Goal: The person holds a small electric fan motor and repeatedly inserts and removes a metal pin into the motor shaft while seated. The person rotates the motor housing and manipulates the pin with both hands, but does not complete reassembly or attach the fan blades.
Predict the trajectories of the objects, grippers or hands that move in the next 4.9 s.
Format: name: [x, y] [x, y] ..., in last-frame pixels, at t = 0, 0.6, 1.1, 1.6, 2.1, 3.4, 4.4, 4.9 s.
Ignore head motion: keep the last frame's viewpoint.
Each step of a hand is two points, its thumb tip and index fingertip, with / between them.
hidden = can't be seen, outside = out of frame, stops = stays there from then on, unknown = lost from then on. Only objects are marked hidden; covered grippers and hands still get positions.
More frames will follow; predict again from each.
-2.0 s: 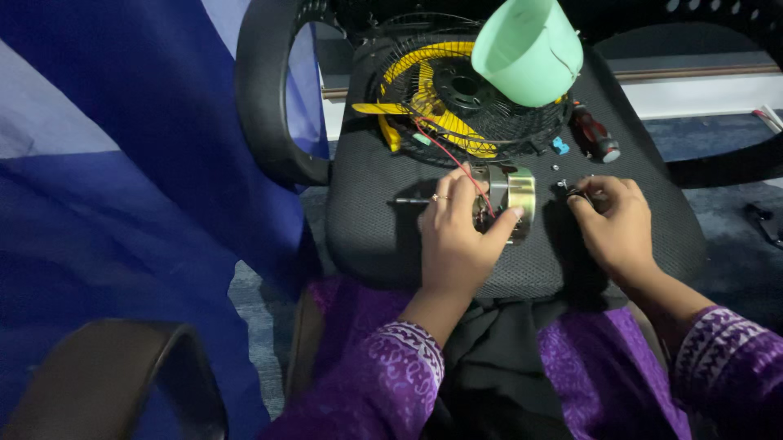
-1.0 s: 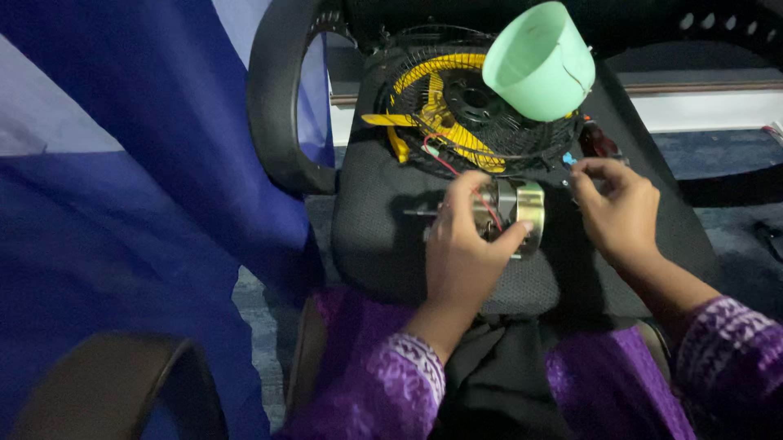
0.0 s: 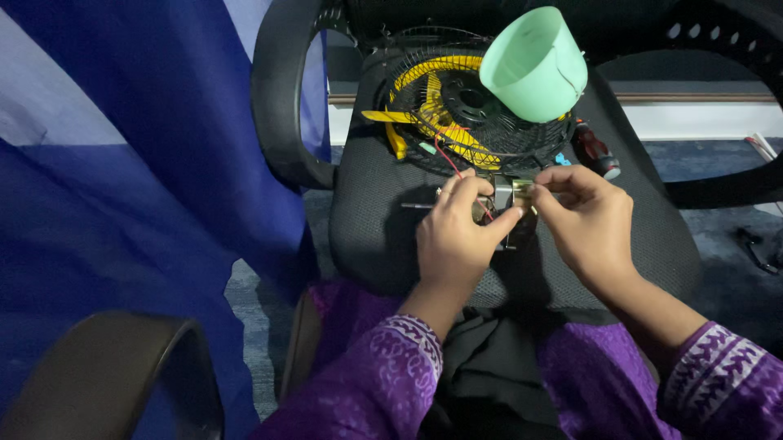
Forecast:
right hand: [538, 187]/[537, 182] [530, 195]/[531, 195] [532, 201]/[533, 189] [532, 199]/[535, 193] [545, 188]/[521, 180] stops

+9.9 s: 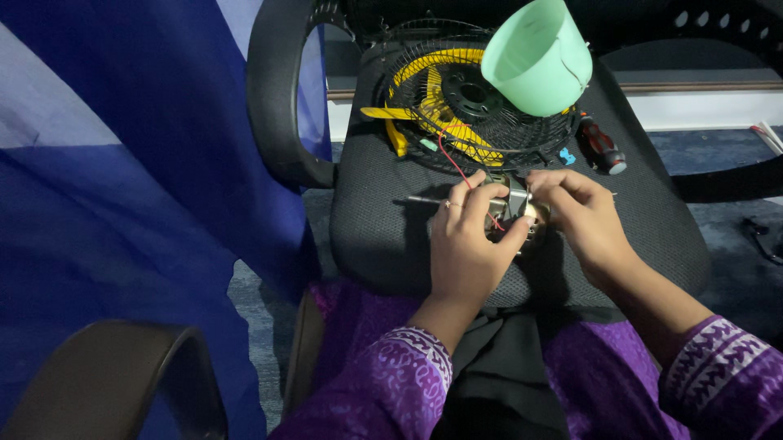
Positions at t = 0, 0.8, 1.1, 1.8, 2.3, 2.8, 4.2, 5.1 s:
right hand: [543, 189]/[533, 190] [549, 194]/[535, 185] [540, 191]/[532, 184] [539, 189]/[529, 189] [540, 204]/[525, 189] [541, 200]/[528, 193] [550, 191]/[527, 186] [543, 184]/[527, 186]

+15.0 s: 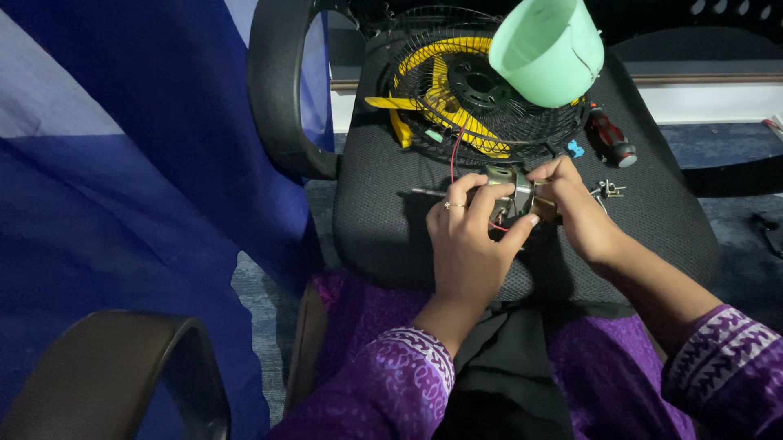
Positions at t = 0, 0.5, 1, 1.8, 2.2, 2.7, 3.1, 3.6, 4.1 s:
left hand: [532, 222]/[509, 190] [533, 221]/[511, 190] [534, 222]/[512, 192] [534, 221]/[511, 184] [533, 221]/[510, 187] [532, 222]/[506, 178] [531, 220]/[506, 188] [504, 171]/[481, 163] [532, 187]/[497, 191]
right hand: [546, 185]/[536, 181] [549, 184]/[536, 184] [547, 187]/[539, 184] [544, 188]/[537, 183] [545, 185]/[538, 184] [545, 184]/[537, 182] [543, 184]/[537, 186] [557, 182]/[543, 175] [563, 187]/[550, 177]

